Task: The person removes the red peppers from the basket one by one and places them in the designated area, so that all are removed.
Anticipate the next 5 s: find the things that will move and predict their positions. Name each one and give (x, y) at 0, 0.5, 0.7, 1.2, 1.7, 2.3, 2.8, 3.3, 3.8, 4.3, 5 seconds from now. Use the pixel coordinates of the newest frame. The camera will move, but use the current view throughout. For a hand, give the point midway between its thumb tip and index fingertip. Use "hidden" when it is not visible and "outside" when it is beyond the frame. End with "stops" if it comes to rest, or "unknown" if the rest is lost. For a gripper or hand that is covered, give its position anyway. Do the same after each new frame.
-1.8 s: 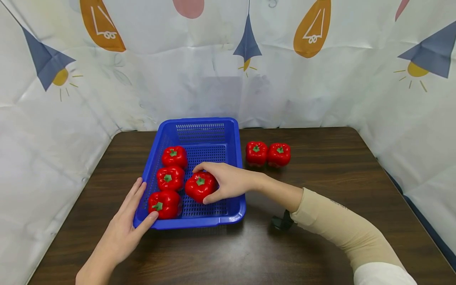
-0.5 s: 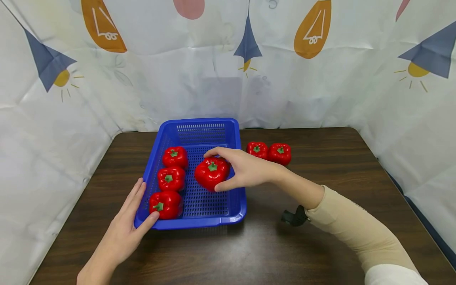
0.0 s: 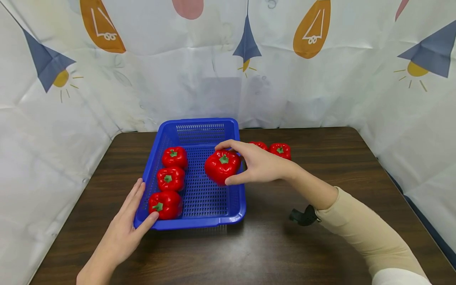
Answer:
red bell pepper: (222, 166) (229, 163) (231, 163) (233, 164) (245, 160) (268, 157) (294, 157) (317, 154) (315, 152) (307, 151) (303, 155)
right hand: (213, 167) (220, 163) (222, 164) (224, 165) (237, 160) (261, 155) (290, 156) (317, 151) (312, 149) (302, 147) (296, 150)

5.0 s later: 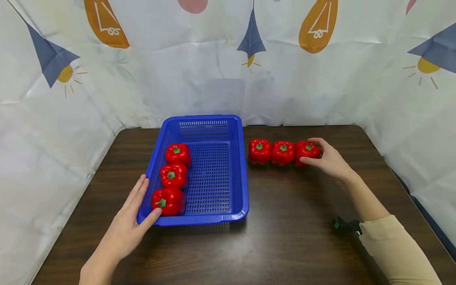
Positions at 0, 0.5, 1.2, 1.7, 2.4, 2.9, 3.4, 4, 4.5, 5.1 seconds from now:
right hand: (300, 148) (299, 149) (301, 147) (304, 141) (305, 133) (290, 136) (279, 140) (272, 142) (264, 143) (255, 148)

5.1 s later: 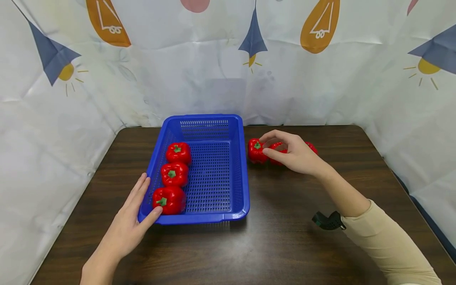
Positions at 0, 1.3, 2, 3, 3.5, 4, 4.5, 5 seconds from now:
right hand: (256, 147) (225, 162) (198, 165) (176, 162) (175, 163) (179, 163) (178, 161) (177, 154)

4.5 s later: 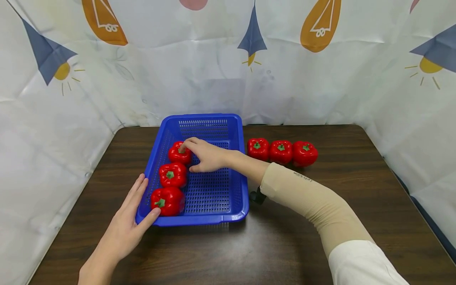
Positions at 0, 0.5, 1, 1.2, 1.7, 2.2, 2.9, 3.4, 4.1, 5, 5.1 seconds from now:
red bell pepper: (180, 153) (181, 153) (181, 153) (181, 153) (183, 154) (187, 153) (191, 154) (194, 155) (203, 148) (241, 146) (246, 146)
right hand: (177, 162) (175, 155) (178, 157) (177, 155) (178, 154) (181, 149) (181, 148) (185, 155) (194, 148) (234, 144) (240, 145)

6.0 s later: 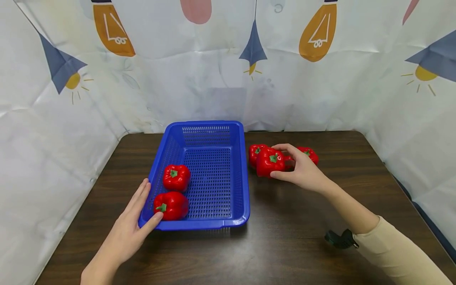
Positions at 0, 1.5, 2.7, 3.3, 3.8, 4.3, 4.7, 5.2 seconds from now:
red bell pepper: (270, 162) (267, 179) stops
right hand: (266, 162) (260, 179) (262, 176) (267, 174) (271, 166) (263, 163) (262, 161) (256, 155)

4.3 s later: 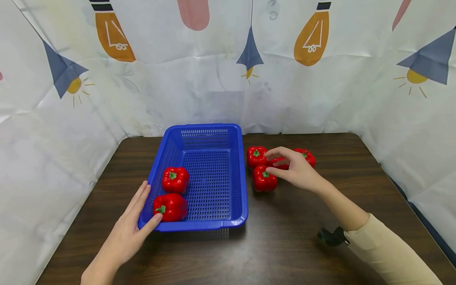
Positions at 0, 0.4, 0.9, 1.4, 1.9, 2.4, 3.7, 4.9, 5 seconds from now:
right hand: (260, 164) (259, 162) (253, 156) (245, 156) (241, 156) (238, 157) (227, 162) (213, 170) (211, 171)

